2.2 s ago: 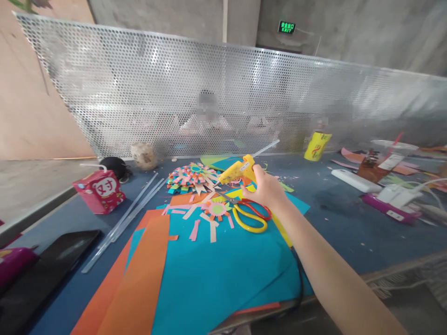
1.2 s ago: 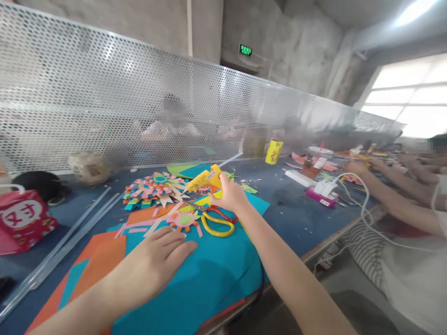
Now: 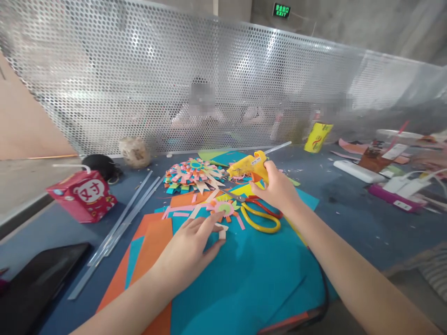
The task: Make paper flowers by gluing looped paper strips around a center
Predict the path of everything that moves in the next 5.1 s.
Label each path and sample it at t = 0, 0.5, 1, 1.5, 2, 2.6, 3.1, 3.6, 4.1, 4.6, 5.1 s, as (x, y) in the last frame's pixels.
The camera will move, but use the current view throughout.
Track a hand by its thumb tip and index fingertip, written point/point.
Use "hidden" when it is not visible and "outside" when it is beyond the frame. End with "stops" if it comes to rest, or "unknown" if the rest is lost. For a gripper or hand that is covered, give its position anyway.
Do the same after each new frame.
yellow hot glue gun: (250, 167) (248, 177) (245, 176) (243, 177) (238, 189) (235, 195) (233, 199) stops
peach paper strip: (222, 234) (208, 214) (225, 238) stops
left hand: (221, 237)/(225, 216) (202, 205)/(209, 217) (210, 249)/(208, 225) (204, 217)/(210, 224) (200, 212)/(207, 222) (198, 214)/(207, 222) stops
right hand: (251, 183)/(260, 172) (252, 193)/(259, 177) (250, 192)/(256, 179) (248, 194)/(254, 180) (247, 203)/(248, 186) (244, 205)/(246, 194) (242, 207)/(245, 198) stops

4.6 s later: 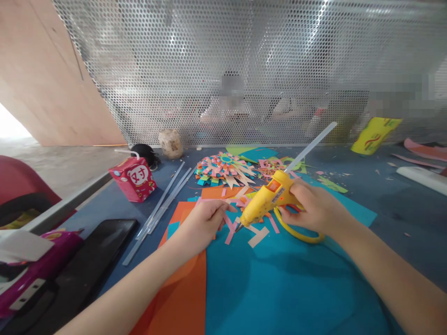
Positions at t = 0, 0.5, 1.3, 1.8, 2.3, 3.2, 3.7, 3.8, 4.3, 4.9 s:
yellow hot glue gun: (270, 196) (268, 197) (267, 197) (323, 164) (325, 185) (343, 195) stops
pink paper strip: (223, 201) (224, 201) (225, 201) (226, 202) (228, 201) (247, 214) (260, 218) (265, 213) (262, 193) (257, 195)
left hand: (227, 204)/(234, 214) (228, 205)/(236, 217) (229, 203)/(235, 214) (225, 200)/(229, 201) (226, 201)/(229, 199) (249, 225)/(254, 216) (240, 219)/(248, 210) (236, 214)/(242, 204) (244, 227)/(252, 221) (244, 232)/(251, 227)
right hand: (284, 204)/(285, 199) (283, 204)/(284, 201) (283, 205)/(283, 200) (316, 172)/(326, 173) (321, 181)/(340, 184) (255, 232)/(254, 243) (261, 221)/(259, 225) (264, 211)/(262, 215) (264, 196)/(262, 199) (259, 199)/(257, 201)

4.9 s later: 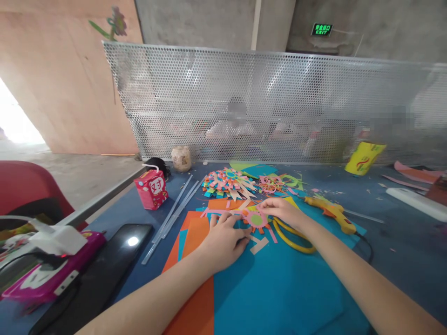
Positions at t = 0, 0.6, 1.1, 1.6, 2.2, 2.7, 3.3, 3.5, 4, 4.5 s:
paper flower with green center: (256, 220) (256, 220) (252, 224) (255, 229) (264, 238) (264, 238) (263, 238) stops
pink paper strip: (259, 207) (263, 208) (261, 208) (270, 211) (277, 203) (270, 208) (264, 218) (263, 219) (263, 219) (261, 214)
left hand: (247, 240)/(254, 236) (245, 223)/(240, 217) (246, 229)/(237, 220) (247, 224)/(243, 219) (256, 235)/(255, 224) (255, 236)/(251, 212) (257, 235)/(251, 212) (257, 235)/(251, 212) (258, 235)/(251, 212) (257, 232)/(249, 209)
right hand: (260, 211)/(259, 213) (261, 209)/(265, 213) (260, 210)/(262, 214) (273, 211)/(275, 215) (277, 197)/(276, 199) (271, 205)/(272, 205) (265, 215)/(265, 215) (265, 216)/(264, 216) (266, 216)/(263, 218) (261, 225)/(259, 221)

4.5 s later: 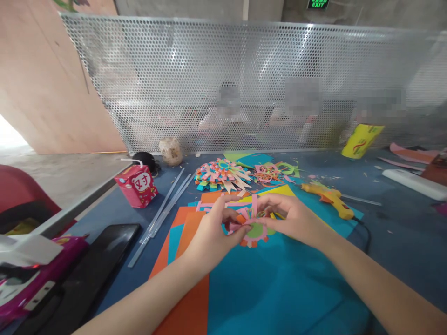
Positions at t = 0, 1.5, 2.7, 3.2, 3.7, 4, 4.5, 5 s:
paper flower with green center: (254, 231) (253, 229) (246, 219) (250, 222) (251, 224) (252, 223) (242, 211) (237, 209)
pink paper strip: (254, 207) (252, 208) (258, 214) (271, 248) (271, 248) (274, 245) (250, 206) (235, 187)
left hand: (250, 226)/(241, 202) (249, 224)/(241, 202) (241, 222)/(243, 204) (245, 249)/(254, 257) (236, 251)/(246, 256) (234, 248)/(246, 256) (235, 211)/(227, 200) (233, 203)/(219, 192)
right hand: (255, 219)/(252, 214) (253, 220)/(254, 217) (268, 202)/(261, 208) (254, 227)/(244, 211) (253, 228)/(245, 209) (255, 225)/(246, 209) (290, 175)/(280, 182) unknown

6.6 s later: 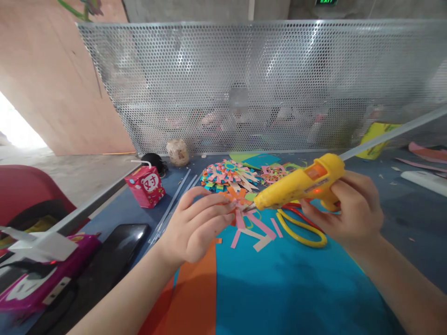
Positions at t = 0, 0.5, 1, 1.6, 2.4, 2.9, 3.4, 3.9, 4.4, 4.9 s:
yellow hot glue gun: (304, 183) (304, 182) (307, 182) (307, 181) (300, 180) (297, 173) (323, 186) (333, 200) stops
paper flower with green center: (240, 207) (239, 205) (238, 200) (236, 201) (237, 201) (242, 208) (241, 204) (247, 213) (250, 221) (250, 220)
pink paper strip: (260, 224) (259, 221) (258, 217) (255, 214) (253, 210) (260, 220) (239, 183) (248, 193) (249, 212) (249, 214)
left hand: (225, 219)/(233, 219) (223, 216)/(229, 218) (221, 212)/(225, 214) (222, 210)/(224, 208) (222, 207)/(228, 203) (228, 215)/(234, 212) (235, 203)/(217, 188) (243, 213)/(224, 196) (246, 223)/(234, 199) (247, 222)/(237, 198)
right hand: (299, 197)/(316, 185) (302, 195)/(316, 178) (305, 196)/(319, 184) (305, 195)/(315, 179) (302, 193)/(312, 181) (301, 188)/(314, 172) (321, 187)/(330, 185) (264, 221)/(258, 208) (265, 217)/(261, 197) (267, 218)/(268, 191)

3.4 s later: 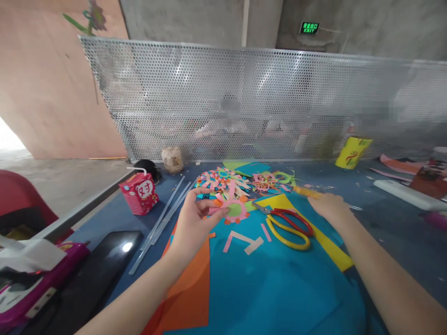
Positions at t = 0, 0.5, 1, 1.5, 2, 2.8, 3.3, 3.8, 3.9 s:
yellow hot glue gun: (309, 194) (313, 206) stops
paper flower with green center: (234, 209) (239, 218) (242, 226) (242, 225) (242, 226) (252, 239) (243, 223) (247, 222) (247, 222)
pink paper strip: (233, 190) (240, 200) (241, 217) (241, 219) (240, 219) (241, 223) hidden hidden hidden
left hand: (228, 209)/(212, 195) (235, 218)/(218, 202) (239, 227)/(228, 205) (239, 226)/(231, 204) (239, 228)/(230, 205) (250, 234)/(235, 217) (236, 227)/(237, 212) (234, 226)/(241, 220) (235, 227)/(240, 219)
right hand: (307, 194)/(315, 193) (255, 225)/(249, 212) (256, 221)/(252, 203) (257, 222)/(258, 197) (257, 222)/(257, 199) (263, 212)/(259, 202) (264, 218)/(259, 209) (260, 227)/(256, 217) (261, 225)/(256, 220)

